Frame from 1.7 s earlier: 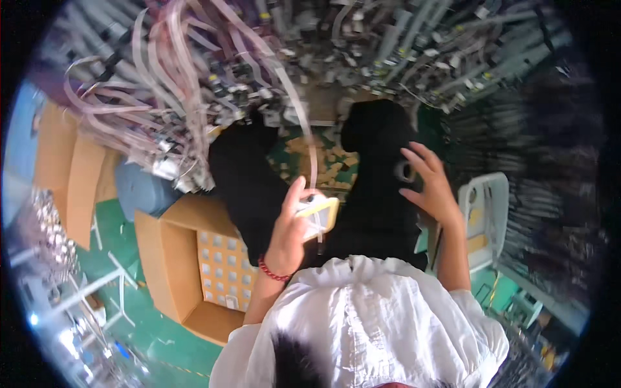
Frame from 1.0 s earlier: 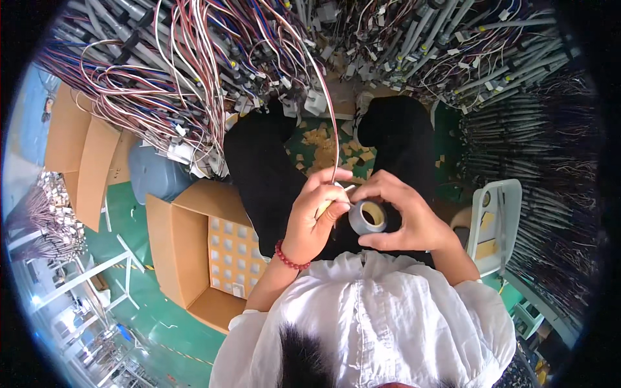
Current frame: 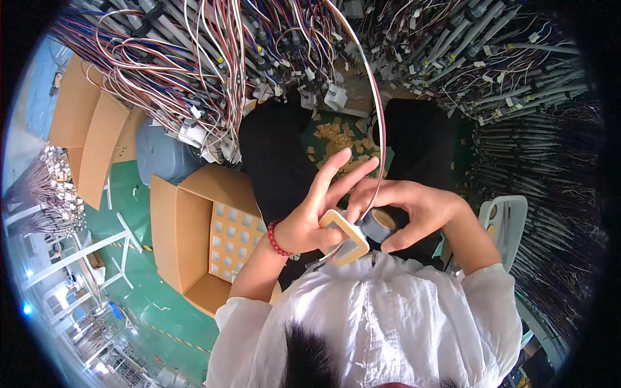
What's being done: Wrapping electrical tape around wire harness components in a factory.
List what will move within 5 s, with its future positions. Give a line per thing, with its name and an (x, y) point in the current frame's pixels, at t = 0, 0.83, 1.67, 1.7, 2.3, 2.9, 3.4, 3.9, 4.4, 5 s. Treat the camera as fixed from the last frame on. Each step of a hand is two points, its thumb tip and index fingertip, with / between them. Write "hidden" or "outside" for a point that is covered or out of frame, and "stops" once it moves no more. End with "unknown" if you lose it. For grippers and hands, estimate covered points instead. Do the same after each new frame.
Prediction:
grey tape roll: (378, 225) (388, 239) (354, 189) (352, 187) (371, 215) (340, 192) (367, 227) (357, 208) (353, 196) hidden
white plastic housing with tan rim: (343, 237) (330, 234) (337, 213) (338, 213) (326, 232) (337, 219) (328, 235) (324, 240) (333, 234) (345, 213)
red and white wire strand: (376, 102) (373, 107) (373, 111) (372, 110) (372, 112) (363, 113) (359, 117) (377, 117) (355, 111) (381, 97)
left hand: (349, 239)/(343, 147) (339, 226)/(335, 211) (323, 207)/(321, 211) (323, 209)/(320, 214) (338, 227)/(319, 221) (323, 219)/(318, 225) (328, 224)/(318, 225) (336, 238)/(329, 229) (340, 226)/(331, 222) (333, 210)/(331, 213)
right hand: (387, 252)/(354, 221) (401, 263)/(371, 227) (379, 192)/(363, 199) (380, 200)/(368, 193) (380, 236)/(358, 202) (379, 204)/(367, 210) (375, 231)/(357, 223) (370, 234)/(342, 206) (367, 227)/(337, 184) (372, 218)/(370, 211)

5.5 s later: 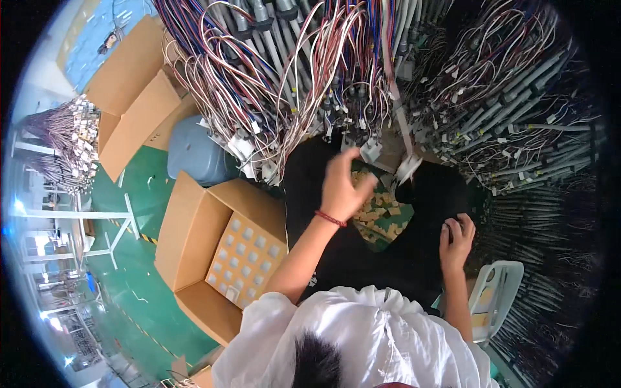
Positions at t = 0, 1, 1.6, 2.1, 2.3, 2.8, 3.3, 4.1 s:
red and white wire strand: hidden (318, 149) (370, 171) (394, 193) (400, 179) (373, 207) (416, 222) (461, 222)
white plastic housing with tan rim: (231, 293) (231, 293) (231, 293) (231, 293) (237, 286) (255, 264) (317, 268) (345, 274)
left hand: (365, 176)/(354, 154) (310, 182)/(303, 176) (320, 234)/(321, 235) (262, 255)/(262, 251) (236, 293)/(225, 282) (258, 270)/(257, 265) (301, 274)/(336, 247) (337, 279)/(351, 253)
right hand: (449, 228)/(450, 223) (320, 158)/(319, 154) (402, 133)/(392, 131) (344, 213)/(342, 220) (369, 204)/(363, 207) (337, 229)/(336, 224) (331, 257)/(327, 249) (367, 258)/(368, 249)

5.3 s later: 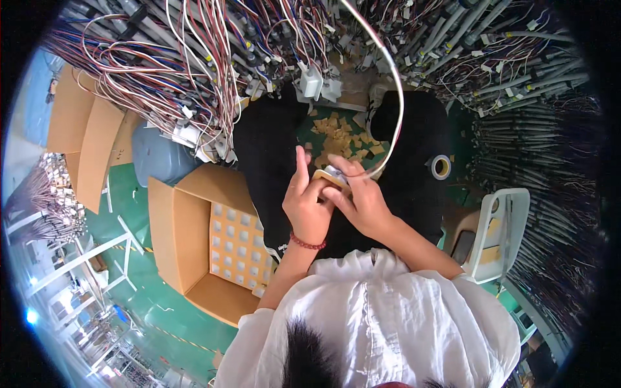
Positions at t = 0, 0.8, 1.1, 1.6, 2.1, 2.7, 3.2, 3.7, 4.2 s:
red and white wire strand: (397, 134) (316, 131) (327, 159) (326, 168) (346, 163) (347, 163) (344, 167) (345, 168) (299, 202)
white plastic housing with tan rim: (332, 178) (318, 177) (334, 113) (319, 116) (341, 114) (338, 116) (338, 117) (354, 118) (302, 137)
left hand: (332, 186)/(325, 188) (317, 198)/(316, 195) (323, 209)/(326, 207) (330, 209)/(338, 207) (330, 212)/(334, 203) (327, 215)/(328, 199) (277, 200)/(338, 173) (325, 215)/(337, 176) (291, 238)/(304, 196)
right hand: (334, 187)/(333, 165) (333, 168)/(335, 141) (369, 127)/(374, 113) (336, 193)/(332, 193) (338, 195)/(340, 192) (338, 196)/(337, 195) (334, 199)/(334, 200) (329, 201)/(332, 199) (319, 193)/(302, 190)

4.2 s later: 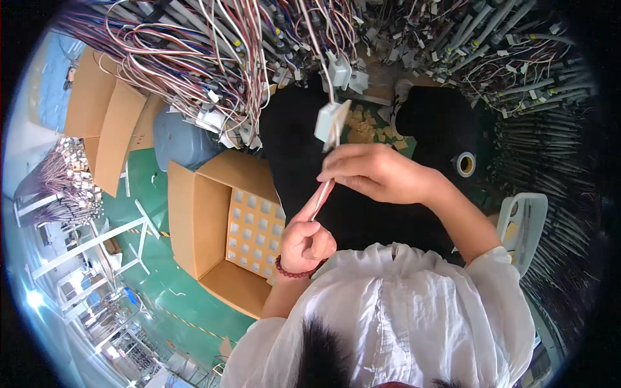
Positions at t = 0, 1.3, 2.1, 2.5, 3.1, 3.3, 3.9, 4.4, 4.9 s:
red and white wire strand: (325, 189) (346, 84) (344, 145) (348, 140) (352, 144) (349, 145) (365, 163) (378, 170) (356, 155)
white plastic housing with tan rim: (332, 123) (360, 125) (355, 119) (366, 109) (368, 113) (364, 114) (366, 124) (370, 126) (364, 112)
dark grey adhesive foam patch: hidden hidden hidden (502, 224) (477, 215) (463, 210) (374, 182) (383, 184) (413, 159)
tan backing paper piece: hidden hidden hidden hidden hidden hidden (374, 187) (372, 179) (370, 171)
left hand: (314, 226)/(329, 184) (317, 192)/(314, 176) (342, 172)/(348, 167) (348, 163)/(353, 155) (349, 165)/(357, 158) (345, 168)/(354, 160) (360, 185)/(368, 184) (372, 192)/(381, 189) (355, 177)/(364, 174)
right hand: (346, 181)/(330, 177) (344, 188)/(349, 178) (522, 199)/(525, 195) (501, 225)/(506, 226) (512, 229)/(513, 230) (522, 219)/(521, 219) (389, 191)/(382, 184) (389, 179)/(393, 178) (425, 166)/(422, 168)

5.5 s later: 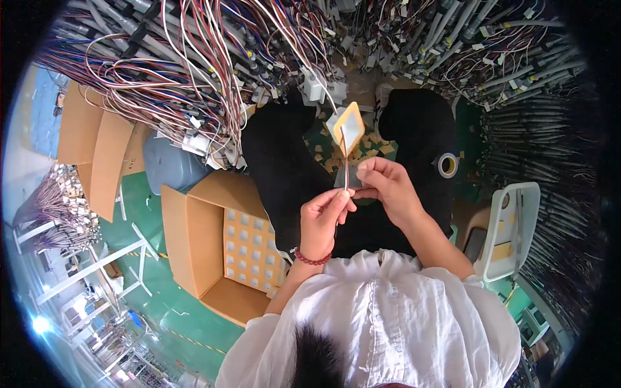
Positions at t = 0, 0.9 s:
white plastic housing with tan rim: (346, 128) (336, 137)
left hand: (345, 195)/(353, 192) (356, 199)/(363, 203)
right hand: (363, 170)/(359, 174) (363, 182)/(345, 183)

